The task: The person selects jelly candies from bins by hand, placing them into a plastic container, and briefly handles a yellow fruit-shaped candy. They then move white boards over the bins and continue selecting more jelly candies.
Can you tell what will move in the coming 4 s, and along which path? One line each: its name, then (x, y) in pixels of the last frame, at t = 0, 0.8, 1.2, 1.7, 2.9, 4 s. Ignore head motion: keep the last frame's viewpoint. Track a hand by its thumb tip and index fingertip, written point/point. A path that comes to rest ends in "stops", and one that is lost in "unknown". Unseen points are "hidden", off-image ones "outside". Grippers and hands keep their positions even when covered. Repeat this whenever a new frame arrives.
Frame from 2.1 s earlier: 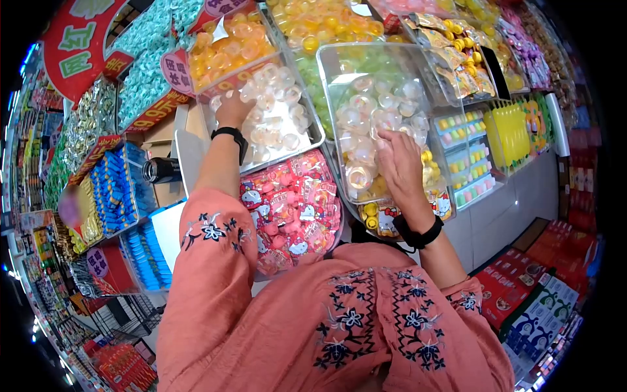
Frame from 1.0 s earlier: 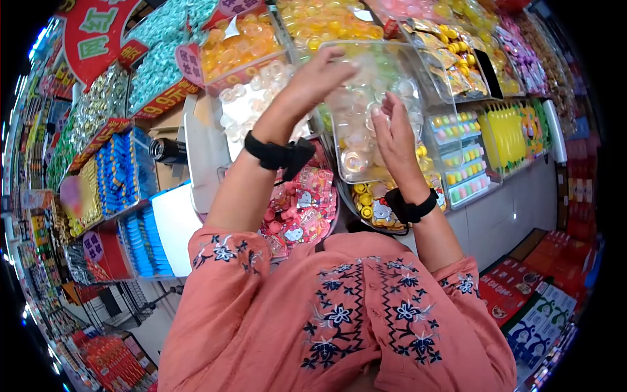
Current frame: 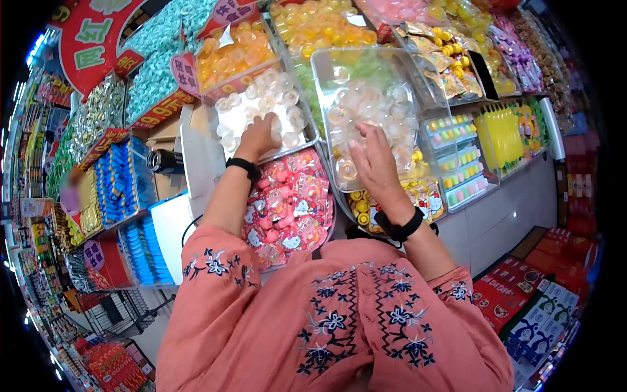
handful of clear jelly cups: (272, 125) (268, 124) (302, 108) hidden hidden hidden
left hand: (278, 145)/(274, 116) (276, 122)/(269, 116) (304, 68)/(306, 63) (295, 108)/(284, 85) (289, 111)/(282, 106) (301, 122)/(291, 96)
right hand: (353, 145)/(359, 127) (354, 146)/(360, 128) (351, 149)/(354, 137) stops

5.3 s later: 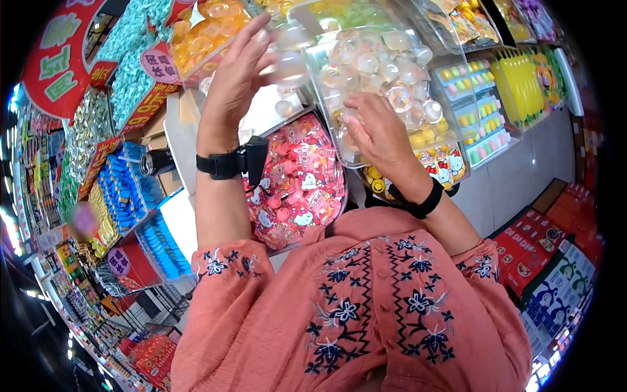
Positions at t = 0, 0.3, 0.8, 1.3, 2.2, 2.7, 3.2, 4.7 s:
handful of clear jelly cups: hidden hidden hidden hidden (284, 74) (271, 97) (343, 66) hidden
left hand: (266, 35)/(273, 24) (294, 100)/(291, 97) (290, 110)/(285, 95) (290, 112)/(277, 93) (287, 87)/(283, 66) (277, 98)/(266, 84) (339, 68)/(326, 38) (280, 60)/(262, 34)

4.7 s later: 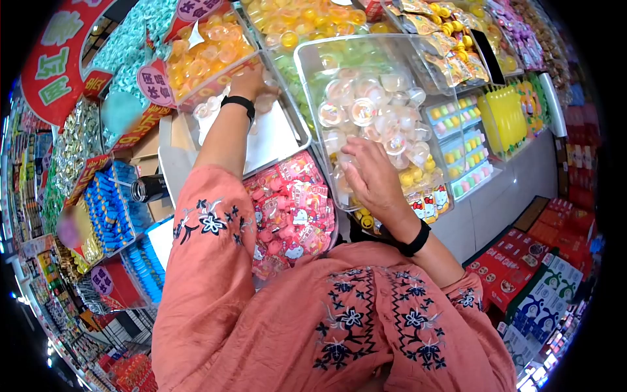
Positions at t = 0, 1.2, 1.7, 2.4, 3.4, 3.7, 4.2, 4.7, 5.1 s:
left hand: (277, 93)/(261, 64) (279, 135)/(272, 118) (278, 126)/(272, 110) (277, 122)/(276, 100) (229, 86)/(209, 70) (223, 112)/(202, 105) (235, 123)/(215, 119) (241, 125)/(228, 125) (234, 127)/(229, 130)
right hand: (349, 166)/(350, 151) (352, 171)/(356, 156) (352, 172)/(355, 157) (349, 172)/(353, 155) (263, 187)/(257, 163) (229, 131)/(244, 112) (250, 126)/(271, 121) (244, 126)/(258, 124) (238, 127)/(253, 123)

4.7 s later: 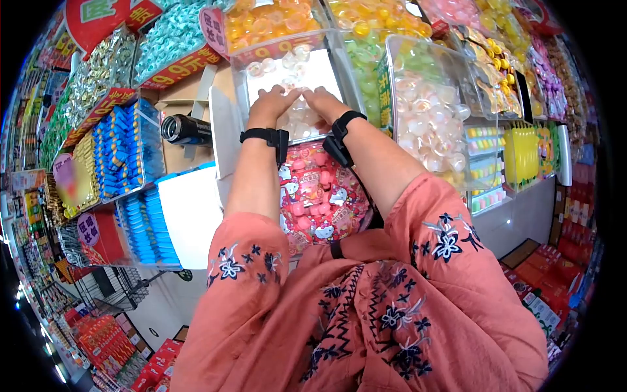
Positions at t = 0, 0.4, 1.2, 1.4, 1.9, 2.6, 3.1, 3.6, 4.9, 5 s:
double handful of clear jelly cups: (298, 114) (294, 114) (300, 90) (301, 71) (462, 64) hidden hidden hidden hidden hidden
left hand: (300, 91)/(280, 89) (294, 90)/(282, 94) (301, 67)/(293, 74) (308, 44)/(292, 49) (477, 71)/(462, 46) (294, 78)/(270, 65) (297, 83)/(281, 75) (301, 91)/(289, 90) (314, 45)/(299, 31) (311, 53)/(301, 35)
right hand: (305, 93)/(314, 97) (299, 91)/(309, 94) (305, 69)/(304, 78) (311, 48)/(304, 54) (473, 48)/(469, 38) (303, 91)/(308, 84) (296, 98)/(305, 101) (301, 95)/(308, 97) (466, 106)/(480, 84) (432, 102)/(443, 74)

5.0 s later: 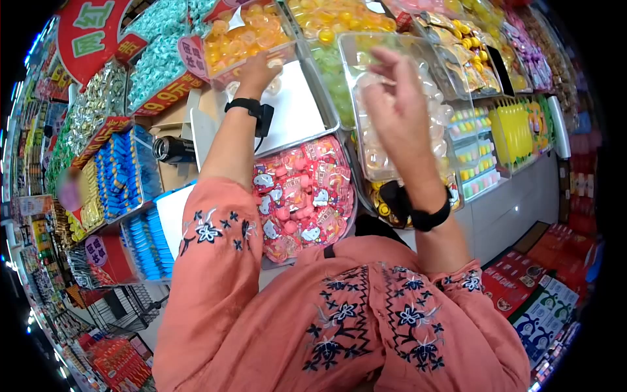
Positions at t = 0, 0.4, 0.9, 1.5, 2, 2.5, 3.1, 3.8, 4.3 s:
handful of clear jelly cups: hidden hidden (277, 78) (288, 90) (351, 52) hidden hidden hidden hidden
few clear jelly cups: hidden (237, 88) (237, 88) (237, 88) (237, 88) (237, 83) (297, 73) hidden hidden
left hand: (279, 67)/(269, 51) (289, 75)/(278, 58) (285, 77)/(276, 61) (293, 79)/(283, 73) (361, 41)/(339, 25) (248, 82)/(240, 71) (308, 53)/(302, 45) (301, 117)/(290, 110) (305, 129)/(290, 142)
right hand: (368, 83)/(375, 55) (298, 102)/(301, 88) (299, 106)/(300, 98) (310, 102)/(308, 94) (437, 68)/(436, 53) (418, 84)/(416, 71) (406, 76)/(404, 62) (459, 121)/(457, 105) (424, 132)/(420, 117)

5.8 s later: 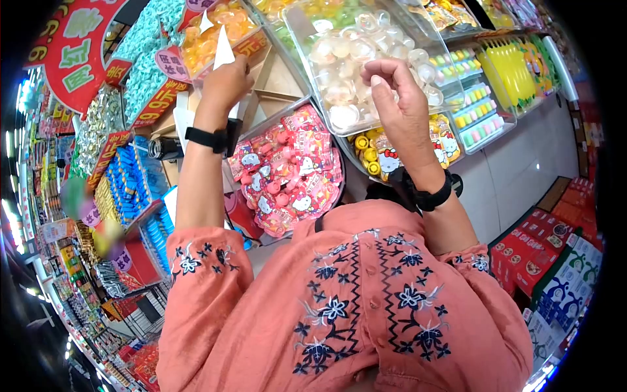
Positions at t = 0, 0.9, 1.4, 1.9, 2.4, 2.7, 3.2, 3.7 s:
white square board: (223, 57) (252, 82) (259, 108) (252, 124) (251, 130) (249, 127) (231, 146) (252, 133)
white square board: (171, 205) (171, 205) (171, 205) (182, 258) (180, 262) (156, 291) (180, 205) (227, 164)
left hand: (247, 74)/(244, 69) (298, 165)/(291, 153) (189, 252)/(187, 259) (194, 264)/(197, 264) (190, 265)/(195, 264) (186, 296)/(181, 287) (190, 240)/(194, 234) (213, 210)/(216, 209)
right hand: (376, 81)/(370, 69) (282, 112)/(275, 106) (305, 120)/(295, 114) (303, 132)/(299, 133) (297, 137)/(287, 135) (295, 134)/(284, 130) (274, 144)/(262, 143) (293, 133)/(278, 134)

